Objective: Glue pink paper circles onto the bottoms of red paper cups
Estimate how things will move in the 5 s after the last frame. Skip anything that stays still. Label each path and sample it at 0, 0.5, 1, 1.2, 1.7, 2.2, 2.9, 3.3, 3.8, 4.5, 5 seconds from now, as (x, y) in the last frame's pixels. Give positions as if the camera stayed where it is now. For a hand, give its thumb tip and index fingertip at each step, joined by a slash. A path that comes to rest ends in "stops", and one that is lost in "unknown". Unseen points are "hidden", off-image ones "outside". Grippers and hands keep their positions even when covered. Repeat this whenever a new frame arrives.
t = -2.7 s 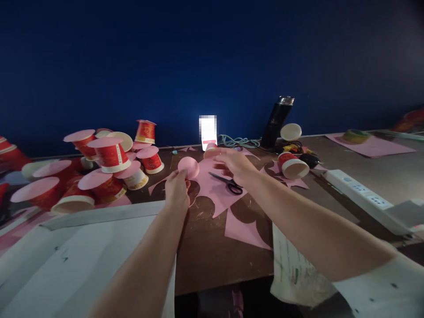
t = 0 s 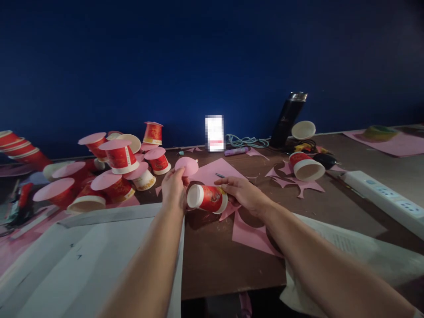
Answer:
red paper cup: (208, 199) (217, 198) stops
pink paper circle: (187, 166) (183, 166) (202, 176) (197, 179) (199, 180) (199, 180) (199, 180) (199, 180) hidden hidden hidden
white printed paper sheets: (341, 256) (341, 256) (341, 256) (341, 256) (341, 256) (341, 256) (341, 256) (341, 256) (326, 252) (301, 239) (312, 233)
left hand: (183, 167)/(180, 170) (182, 167)/(177, 169) (198, 180)/(197, 172) (197, 182)/(195, 174) (177, 173)/(181, 166) (185, 157)/(187, 154) (191, 172)/(192, 169) (195, 172)/(197, 170) (195, 173)/(198, 170) (199, 173)/(202, 172) (200, 173)/(202, 171)
right hand: (221, 185)/(215, 184) (230, 179)/(225, 176) (231, 176)/(229, 172) (232, 177)/(229, 173) (234, 177)/(229, 171) (233, 179)/(227, 173) (234, 177)/(229, 174) (237, 143)/(232, 143) (307, 236)/(307, 208) (264, 240)/(262, 205) (242, 152)/(238, 150)

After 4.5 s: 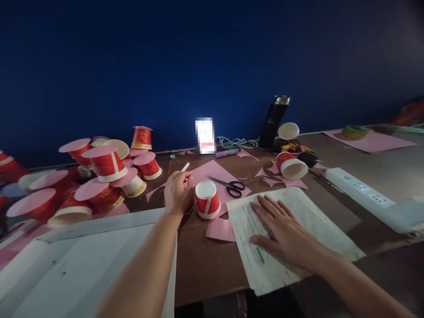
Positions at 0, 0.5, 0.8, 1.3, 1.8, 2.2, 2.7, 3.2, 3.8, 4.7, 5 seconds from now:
purple glue tube: (227, 153) (227, 153) (222, 152) (219, 158) (228, 160) (232, 157) (218, 172) (216, 175) (223, 173) (240, 168) (236, 170)
purple glue cap: (219, 155) (219, 155) (218, 152) (215, 145) (231, 146) (232, 147) (202, 168) (193, 184) (205, 186) (187, 186) (167, 178)
left hand: (190, 177)/(194, 176) (191, 177)/(194, 174) (191, 178)/(194, 175) (186, 174)/(188, 171) (187, 176)/(190, 173) (186, 174)/(187, 170) (187, 181)/(182, 161) (194, 187)/(197, 178) (217, 189)/(204, 189) (190, 187)/(185, 191) (171, 179)/(166, 182)
right hand: (255, 240)/(252, 205) (232, 154)/(228, 152) (229, 156)/(226, 153) (223, 162)/(218, 164) (228, 158)/(226, 162) (231, 165)/(231, 159) (224, 186)/(218, 166) (221, 183)/(224, 162) (229, 172)/(225, 172) (247, 157)/(239, 170) (241, 160)/(235, 167)

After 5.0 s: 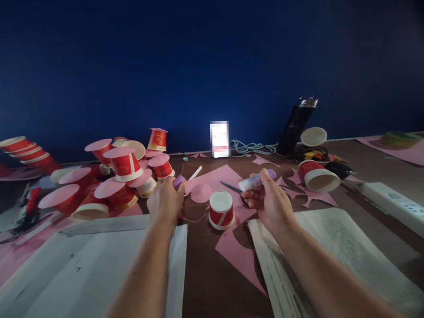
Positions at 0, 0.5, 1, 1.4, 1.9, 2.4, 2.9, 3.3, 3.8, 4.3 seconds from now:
red paper cup: (221, 209) (221, 209) (220, 211) (221, 205) (219, 200) (218, 198) (217, 197) (219, 198) (218, 196) (215, 194)
purple glue tube: (256, 180) (255, 179) (258, 177) (251, 184) (251, 182) (252, 183) (250, 185) (253, 183) (250, 185) (245, 188)
purple glue cap: (180, 182) (176, 186) (160, 186) stops
left hand: (184, 183)/(178, 185) (178, 182)/(170, 182) (229, 223)/(224, 194) (232, 214)/(225, 198) (229, 207)/(222, 190) (227, 207)/(220, 191) (227, 203)/(219, 186) (227, 206)/(216, 188) (231, 202)/(218, 188) (225, 199)/(211, 183)
right hand: (261, 168)/(252, 175) (249, 177)/(250, 178) (255, 177)/(251, 173) (241, 190)/(240, 184) (242, 186)/(241, 183) (243, 188)/(242, 182) (238, 191)/(238, 184) (241, 189)/(243, 181) (237, 192)/(239, 185) (232, 197)/(233, 186)

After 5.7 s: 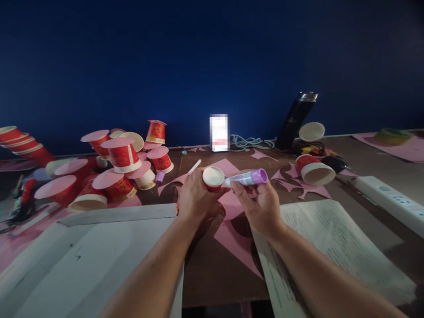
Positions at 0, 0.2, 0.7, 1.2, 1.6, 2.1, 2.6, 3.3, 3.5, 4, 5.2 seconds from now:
red paper cup: (213, 180) (213, 181) (220, 181) (218, 182) (216, 181) (215, 181) (223, 188) (222, 188) (223, 188) (231, 195) (232, 193)
left hand: (222, 188)/(207, 174) (221, 187)/(207, 175) (226, 189)/(218, 174) (222, 190)/(213, 175) (222, 187)/(210, 172) (218, 190)/(212, 174) (222, 193)/(221, 182) (227, 195)/(221, 182) (228, 196)/(222, 182) (239, 205)/(231, 189) (239, 204)/(230, 187)
right hand: (233, 185)/(236, 177) (229, 191)/(231, 178) (235, 182)/(240, 174) (233, 183)/(237, 176) (233, 182)/(238, 177) (226, 191)/(229, 181) (229, 188)/(233, 176) (231, 189)/(233, 178) (234, 190)/(235, 181) (237, 182)/(240, 174) (239, 180)/(244, 170)

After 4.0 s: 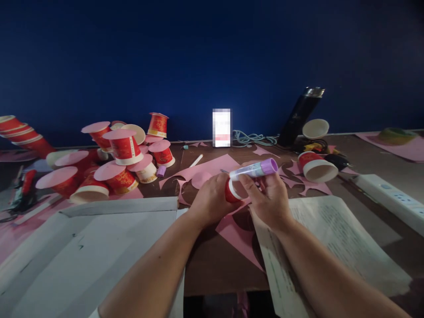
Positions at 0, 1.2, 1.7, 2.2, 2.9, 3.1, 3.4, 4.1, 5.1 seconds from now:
red paper cup: (233, 189) (234, 187) (231, 186) (232, 188) (231, 184) (234, 186) (230, 184) stops
purple glue tube: (254, 170) (258, 168) (261, 163) (252, 166) (265, 166) (266, 166) (256, 168) (265, 164) (274, 161)
left hand: (241, 200)/(233, 183) (241, 199)/(233, 181) (222, 193)/(231, 179) (223, 197)/(230, 182) (242, 196)/(233, 178) (242, 199)/(233, 179) (242, 194)/(230, 178) (238, 192)/(227, 174) (241, 191)/(227, 175)
right hand: (241, 176)/(243, 168) (243, 174)/(248, 164) (249, 169)/(252, 159) (240, 175)/(239, 169) (248, 175)/(249, 166) (248, 173)/(251, 161) (240, 176)/(245, 169) (254, 167)/(254, 161) (260, 165)/(260, 158)

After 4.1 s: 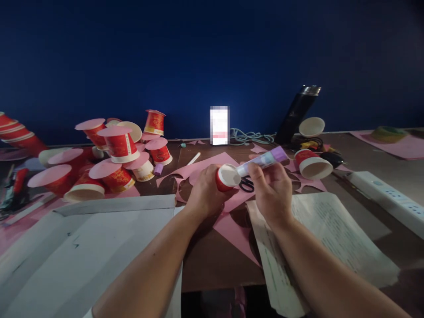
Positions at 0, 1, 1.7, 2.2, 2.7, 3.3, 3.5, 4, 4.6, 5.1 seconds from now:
red paper cup: (227, 178) (227, 178) (224, 175) (219, 173) (216, 171) (209, 153) (213, 157) (215, 159) (185, 153) (217, 158)
purple glue tube: (262, 161) (271, 158) (271, 159) (264, 159) (259, 157) (254, 159) (255, 158) (250, 151) (250, 154) (251, 148)
left hand: (236, 189)/(225, 171) (239, 188)/(225, 172) (239, 185)/(224, 167) (237, 182)/(222, 167) (233, 176)/(219, 166) (225, 150)/(210, 149) (230, 155)/(212, 150) (230, 160)/(212, 154) (202, 151)/(184, 149) (227, 163)/(214, 154)
right hand: (252, 164)/(251, 158) (258, 162)/(257, 155) (255, 165)/(256, 153) (252, 165)/(253, 156) (247, 163)/(246, 160) (243, 161)/(246, 151) (245, 159)/(246, 151) (242, 151)/(244, 145) (244, 151)/(243, 151) (246, 147)/(245, 143)

